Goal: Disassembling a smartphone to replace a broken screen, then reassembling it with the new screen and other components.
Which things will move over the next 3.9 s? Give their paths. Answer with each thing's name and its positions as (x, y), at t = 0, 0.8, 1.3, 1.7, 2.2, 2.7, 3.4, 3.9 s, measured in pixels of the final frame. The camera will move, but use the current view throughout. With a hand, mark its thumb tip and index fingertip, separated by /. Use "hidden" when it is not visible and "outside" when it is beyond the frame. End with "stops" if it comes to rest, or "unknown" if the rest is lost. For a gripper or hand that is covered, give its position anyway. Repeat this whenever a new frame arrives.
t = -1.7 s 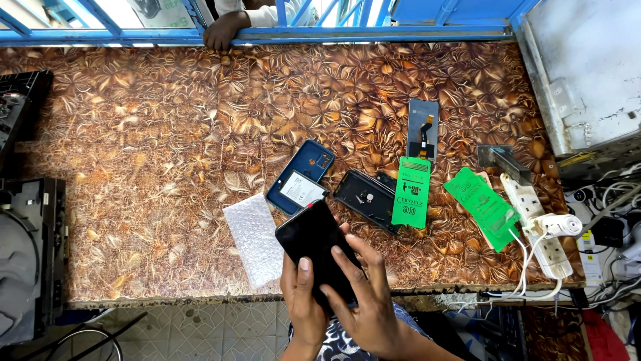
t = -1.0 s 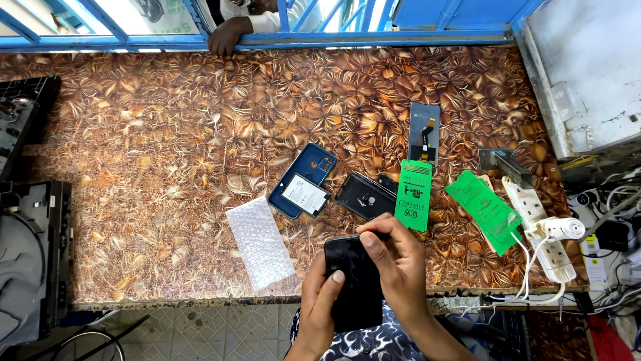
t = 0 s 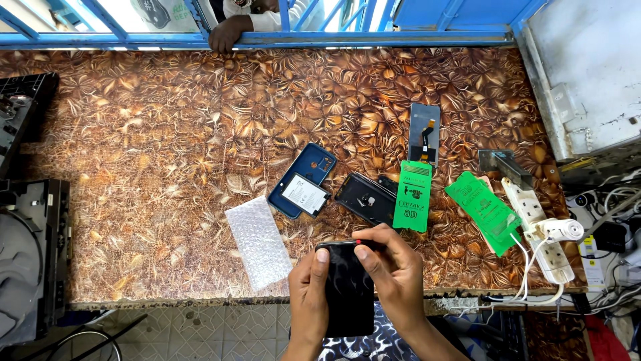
opened smartphone with black screen and exposed circuit board: (347, 289) (349, 289) (348, 289) (333, 272) (312, 264) (316, 271) (316, 259) (337, 268)
left hand: (322, 252)/(334, 276) (324, 254)/(341, 261) (326, 249)/(342, 256) (299, 235)/(317, 235) (259, 246)/(279, 240) (260, 242)/(280, 242) (326, 249)/(319, 215) (355, 272)/(360, 234)
right hand: (359, 248)/(352, 237) (360, 244)/(343, 244) (357, 242)/(353, 253) (357, 261)/(338, 249) (355, 283)/(362, 276) (346, 303)/(354, 290) (357, 298)/(348, 290) (362, 286)/(372, 262)

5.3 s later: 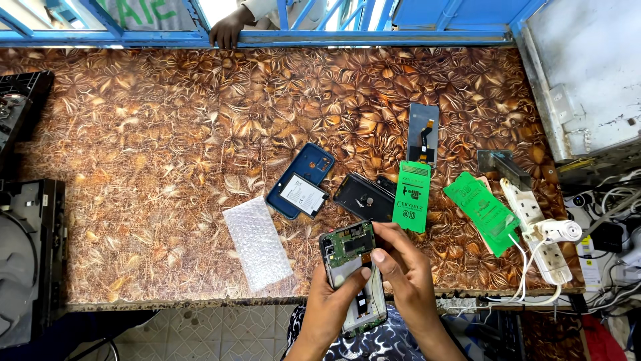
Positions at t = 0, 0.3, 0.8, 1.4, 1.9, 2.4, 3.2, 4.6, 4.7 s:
opened smartphone with black screen and exposed circuit board: (354, 279) (355, 279) (355, 279) (355, 281) (364, 299) (370, 306) (371, 304) (370, 311) (371, 311)
left hand: (366, 270)/(360, 248) (369, 273)/(365, 257) (370, 271)/(367, 253) (370, 271)/(369, 256) (380, 295)/(387, 280) (388, 305)/(394, 279) (390, 301)/(395, 294) (392, 310)/(397, 294) (392, 310)/(393, 291)
right hand: (378, 252)/(369, 226) (375, 252)/(366, 225) (374, 250)/(366, 225) (377, 259)/(368, 231) (394, 291)/(377, 257) (396, 299)/(380, 270) (395, 297)/(379, 272) (397, 303)/(382, 267) (400, 300)/(379, 267)

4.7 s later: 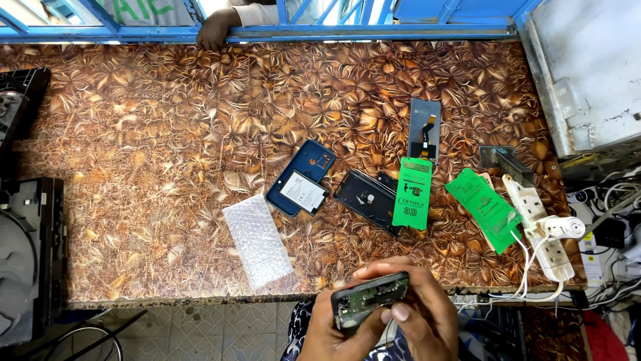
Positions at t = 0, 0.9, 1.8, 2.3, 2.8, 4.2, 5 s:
opened smartphone with black screen and exposed circuit board: (370, 312) (373, 314) (374, 309) (375, 307) (375, 310) (301, 280) (296, 268)
phone battery with white label: (303, 192) (303, 192) (303, 192) (303, 192) (303, 192) (298, 195) (294, 317)
left hand: (390, 310)/(392, 291) (391, 314)/(394, 297) (378, 314)/(394, 289) (383, 309)/(395, 283) (381, 311)/(393, 290) (249, 258)/(323, 251) (252, 251)/(314, 240)
right hand: (399, 301)/(378, 267) (398, 308)/(376, 291) (391, 306)/(374, 286) (390, 303)/(375, 284) (390, 305)/(377, 289) (308, 195)/(310, 184) (322, 321)/(311, 309)

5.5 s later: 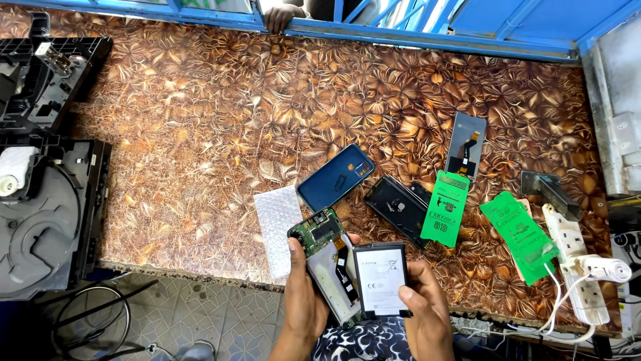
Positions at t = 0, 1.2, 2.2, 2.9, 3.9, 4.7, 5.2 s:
opened smartphone with black screen and exposed circuit board: (332, 268) (342, 271) (342, 267) (341, 268) (349, 266) stops
phone battery with white label: (382, 281) (350, 284) (350, 281) (349, 279) (356, 278) stops
left hand: (290, 241)/(353, 239) (300, 242)/(361, 240) (298, 240)/(366, 240) (297, 238)/(356, 232) (352, 260)/(357, 232) (345, 253)/(355, 234) (346, 251)/(357, 232)
right hand: (406, 289)/(396, 273) (370, 292)/(373, 264) (359, 325)/(361, 277) (373, 295)/(385, 254) (394, 283)/(374, 273) (390, 300)/(390, 296) (391, 303)/(395, 300)

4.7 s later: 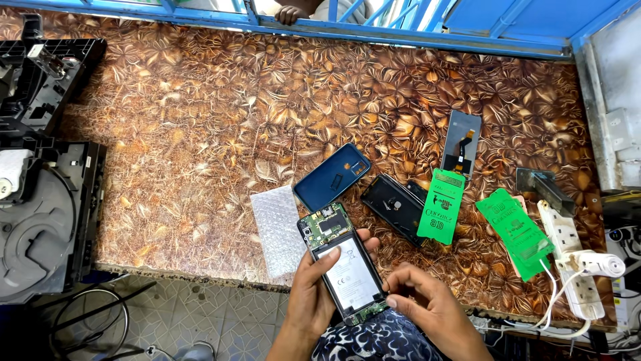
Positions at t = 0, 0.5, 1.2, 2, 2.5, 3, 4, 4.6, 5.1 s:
left hand: (341, 251)/(351, 232) (342, 249)/(353, 230) (338, 251)/(346, 230) (333, 248)/(353, 228) (331, 246)/(352, 228) (333, 249)/(337, 227) (336, 248)/(344, 225) (340, 252)/(335, 225) (345, 251)/(340, 223)
right hand: (386, 297)/(386, 294) (388, 300)/(391, 297) (382, 305)/(390, 302) (387, 298)/(380, 291) (389, 299)/(377, 294) (377, 289)/(382, 291) (376, 288)/(362, 267) (374, 292)/(361, 273) (377, 294)/(367, 274)

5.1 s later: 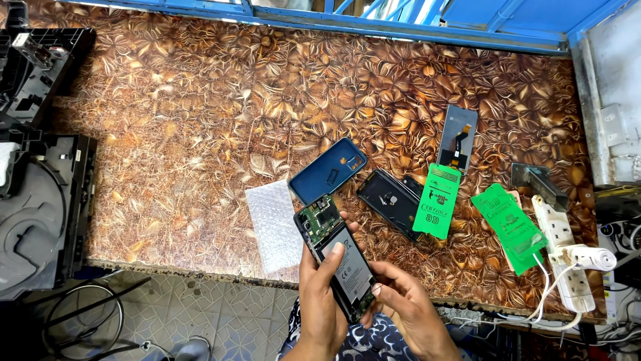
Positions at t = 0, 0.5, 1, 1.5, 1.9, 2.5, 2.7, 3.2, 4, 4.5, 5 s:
opened smartphone with black screen and exposed circuit board: (337, 259) (352, 263) (360, 273) (358, 272) (356, 266) (356, 262) (355, 260) (359, 263) (370, 274) (380, 285) (383, 286)
phone battery with white label: (346, 267) (358, 276) (365, 288) (364, 287) (361, 280) (361, 275) (360, 275) (364, 276) (373, 286) (378, 302) (380, 305)
left hand: (341, 245)/(337, 218) (358, 258)/(363, 223) (362, 271)/(360, 245) (364, 269)/(356, 241) (359, 262)/(354, 236) (358, 258)/(353, 237) (360, 254)/(367, 225) (362, 259)/(364, 229) (374, 265)/(386, 239) (385, 278)/(393, 242) (387, 278)/(396, 241)
right hand: (373, 289)/(363, 269) (408, 276)/(393, 243) (399, 269)/(391, 240) (393, 271)/(379, 242) (365, 312)/(372, 245) (364, 309)/(372, 243) (373, 298)/(377, 245) (383, 293)/(390, 243) (406, 277)/(414, 260) (392, 270)/(391, 259) (393, 270)/(406, 254)

